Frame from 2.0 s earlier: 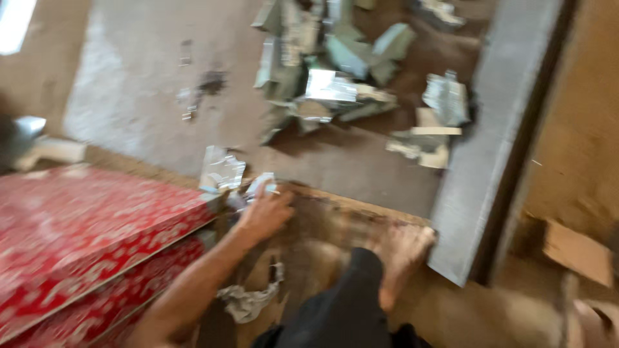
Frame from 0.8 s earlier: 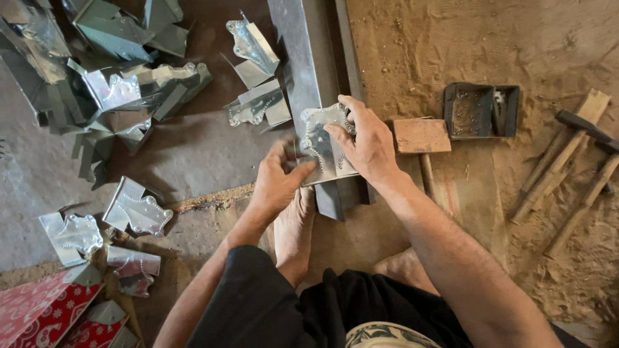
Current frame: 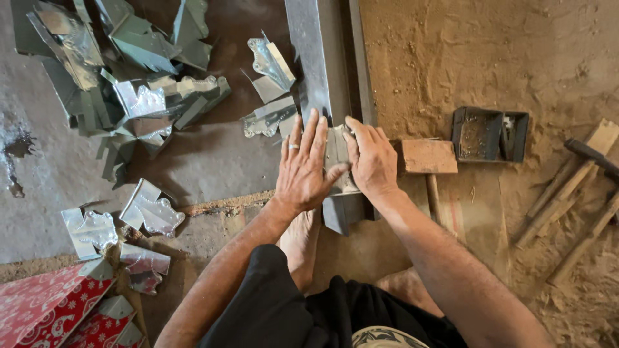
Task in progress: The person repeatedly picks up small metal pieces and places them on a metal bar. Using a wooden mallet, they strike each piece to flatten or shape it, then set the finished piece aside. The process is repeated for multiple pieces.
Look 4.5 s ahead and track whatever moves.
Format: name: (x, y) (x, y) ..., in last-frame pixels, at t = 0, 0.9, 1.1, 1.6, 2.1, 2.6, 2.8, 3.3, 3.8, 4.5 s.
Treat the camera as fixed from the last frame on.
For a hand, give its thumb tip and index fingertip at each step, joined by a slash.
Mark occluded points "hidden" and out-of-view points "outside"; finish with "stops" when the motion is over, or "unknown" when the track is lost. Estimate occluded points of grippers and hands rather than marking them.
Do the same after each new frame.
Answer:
wooden mallet: (429, 157) (450, 106) (533, 76) (395, 73) (530, 104) (386, 115) (427, 125) (393, 145) (398, 138) (410, 64)
embossed metal corner piece: (335, 158) (335, 116) (336, 116) (337, 116) (334, 117) (327, 117) (322, 120) (317, 134) (332, 134) (332, 123)
left hand: (346, 167)/(320, 120) (325, 109)/(314, 104) (323, 108)/(312, 107) (322, 108)/(312, 105) (322, 108)/(314, 105) (313, 109)/(301, 107) (317, 151)/(303, 127) (329, 98)/(334, 74) (334, 94)/(305, 91) (310, 82)/(306, 82)
right hand: (348, 137)/(349, 121) (438, 193)/(453, 196) (414, 162)/(422, 162) (390, 167)/(393, 172) (402, 182)/(398, 197) (389, 200)/(394, 207) (401, 205)/(406, 209) (390, 218)/(399, 219) (395, 210)/(403, 216) (397, 172)/(397, 177)

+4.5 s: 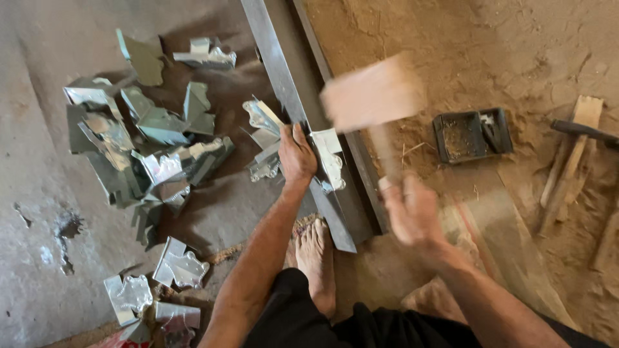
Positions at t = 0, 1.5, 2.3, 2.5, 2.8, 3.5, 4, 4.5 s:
wooden mallet: (373, 94) (428, 166) (423, 168) (423, 168) (423, 168) (423, 168) (423, 168) (436, 90)
embossed metal corner piece: (327, 158) hidden (118, 132) stops
embossed metal corner piece: (180, 265) (170, 264) (332, 183) (330, 183) (330, 181) (329, 179) (337, 178) (329, 150)
left hand: (298, 127)/(296, 129) (185, 252)/(169, 230) (324, 210)/(324, 199) (324, 202)/(308, 180) (323, 184)/(310, 159) (343, 186)/(315, 155) (339, 179)/(308, 154) (318, 146)/(301, 125)
right hand: (389, 186)/(391, 191) (435, 206)/(443, 211) (337, 164)/(344, 143) (335, 169)/(343, 146) (333, 168)/(342, 146) (340, 162)/(339, 149) (388, 176)/(397, 154) (433, 180)/(438, 180)

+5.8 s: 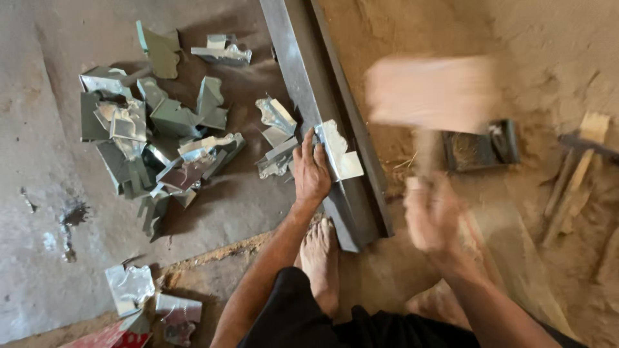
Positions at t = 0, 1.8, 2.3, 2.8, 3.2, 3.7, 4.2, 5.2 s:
wooden mallet: (430, 93) hidden (446, 105) (446, 73) (543, 75) (378, 168) (433, 165) (418, 170)
embossed metal corner piece: (338, 151) (355, 124) (337, 148) (339, 147) (339, 146) (336, 138) hidden hidden
bent metal corner piece: (276, 119) (276, 119) (276, 119) (276, 119) (276, 119) (276, 119) (275, 109) (256, 99)
bent metal corner piece: (277, 159) (277, 159) (277, 159) (277, 159) (277, 159) (277, 159) (277, 159) (224, 133)
left hand: (319, 146)/(310, 129) (343, 132)/(343, 116) (319, 125)/(311, 124) (316, 123)/(312, 123) (317, 123)/(312, 124) (320, 123)/(310, 121) (303, 139)/(290, 109) (269, 133)/(273, 114)

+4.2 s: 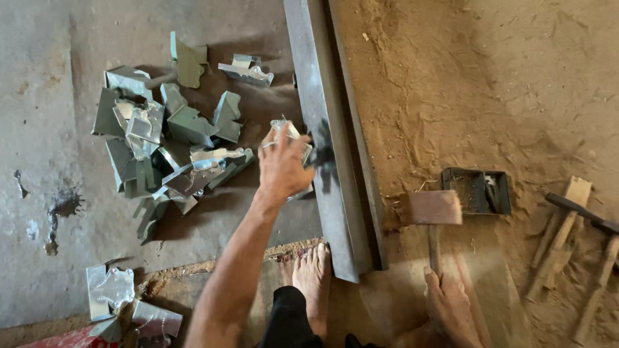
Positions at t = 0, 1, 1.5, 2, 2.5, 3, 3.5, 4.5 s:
wooden mallet: (429, 208) (414, 211) (418, 211) (422, 211) (426, 211) (413, 207) (395, 218) (471, 139)
embossed metal corner piece: (157, 324) (157, 324) (157, 324) (131, 320) (334, 183) (342, 185) stops
bent metal corner piece: (288, 135) (269, 122) (238, 157) stops
bent metal corner piece: (300, 184) (233, 150) hidden hidden hidden hidden hidden hidden
left hand: (312, 168)/(304, 138) (277, 155)/(283, 138) (103, 201)/(80, 189) (153, 320)/(160, 310) (313, 200)/(315, 195) (325, 199)/(329, 193) stops

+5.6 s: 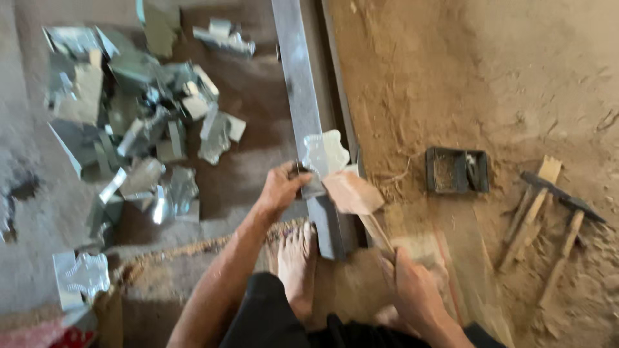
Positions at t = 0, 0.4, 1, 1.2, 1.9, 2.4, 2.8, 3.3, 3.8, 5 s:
wooden mallet: (353, 192) (348, 193) (415, 166) (414, 144) (469, 155) (377, 147) (372, 169) (408, 166) (360, 138) (403, 181)
embossed metal corner piece: (326, 161) (333, 157) (334, 164) (332, 164) (330, 168) (325, 170) (322, 190) (330, 165) (327, 165) (130, 112)
left hand: (311, 175)/(311, 170) (314, 142)/(307, 148) (309, 141)/(305, 154) (308, 141)/(305, 153) (309, 143)/(305, 154) (301, 151)/(294, 151) (282, 190)/(291, 161) (334, 149)/(304, 121) (307, 137)/(298, 142) (107, 185)/(64, 174)
right hand: (382, 261)/(394, 258) (380, 262)/(390, 262) (383, 225)/(371, 238) (381, 209)/(371, 222) (402, 212)/(389, 220) (374, 223)/(378, 226) (373, 233)/(373, 243) (394, 229)/(391, 246) (381, 206)/(376, 206) (403, 221)/(408, 238)

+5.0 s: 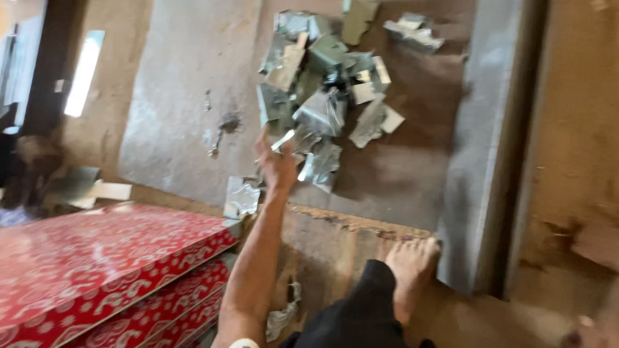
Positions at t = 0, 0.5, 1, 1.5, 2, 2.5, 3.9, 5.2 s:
wooden mallet: (598, 246) (601, 258) (604, 270) outside outside outside outside outside
embossed metal corner piece: (242, 197) (241, 195) (219, 174) (487, 230) (491, 223) (492, 223) (492, 221) (491, 194)
left hand: (285, 142)/(264, 125) (263, 204)/(244, 186) (204, 178)/(200, 172) (486, 199)/(499, 187) (470, 207)/(471, 180) (469, 208)/(468, 181) (499, 226)/(488, 173) (476, 173)/(466, 175)

